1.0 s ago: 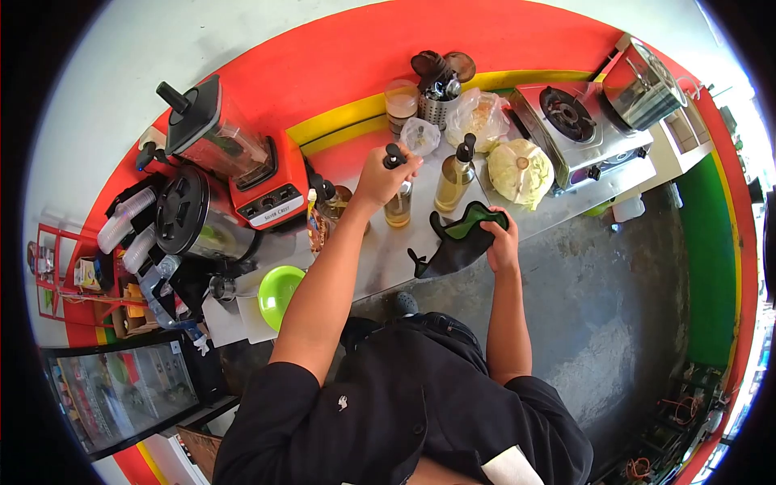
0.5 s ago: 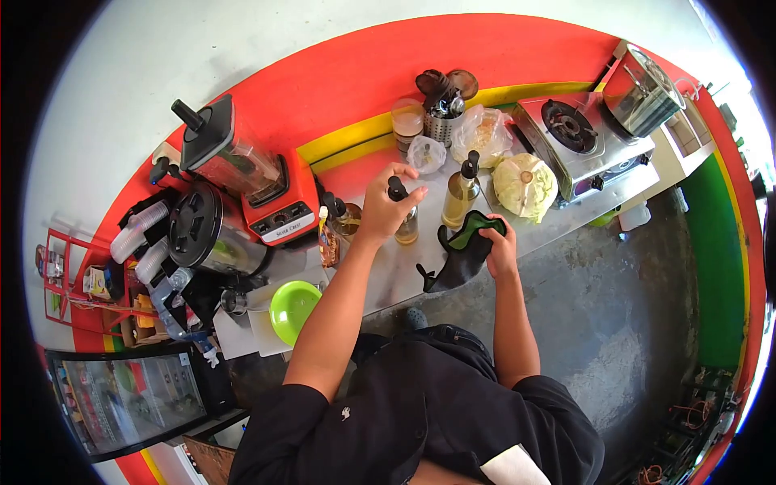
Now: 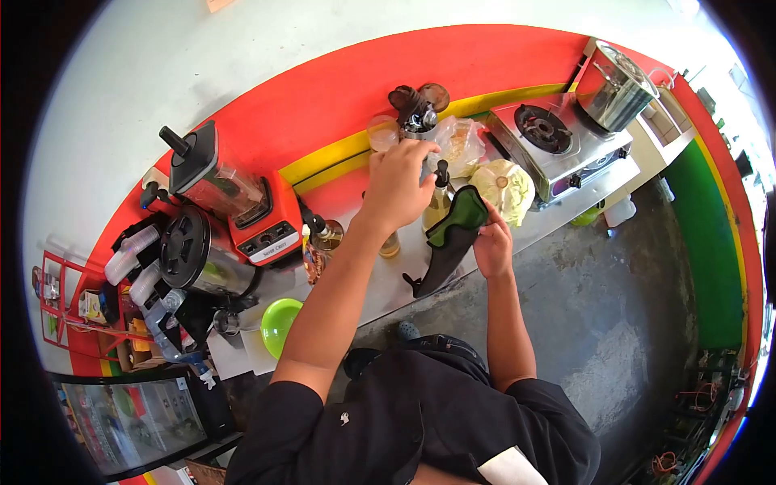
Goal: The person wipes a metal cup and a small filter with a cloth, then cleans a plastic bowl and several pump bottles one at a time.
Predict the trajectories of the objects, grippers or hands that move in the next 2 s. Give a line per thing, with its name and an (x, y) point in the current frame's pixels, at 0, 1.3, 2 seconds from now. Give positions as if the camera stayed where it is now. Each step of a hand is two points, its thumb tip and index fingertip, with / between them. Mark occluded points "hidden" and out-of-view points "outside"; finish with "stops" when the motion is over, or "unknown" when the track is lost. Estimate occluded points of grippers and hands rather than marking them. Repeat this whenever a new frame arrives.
black and green cloth: (452, 238) (441, 223) (435, 212)
left hand: (433, 177)/(432, 148) (424, 196)/(420, 188) (435, 212)/(426, 184)
right hand: (481, 229)/(479, 195) (460, 202)/(470, 178) (436, 199)/(439, 181)

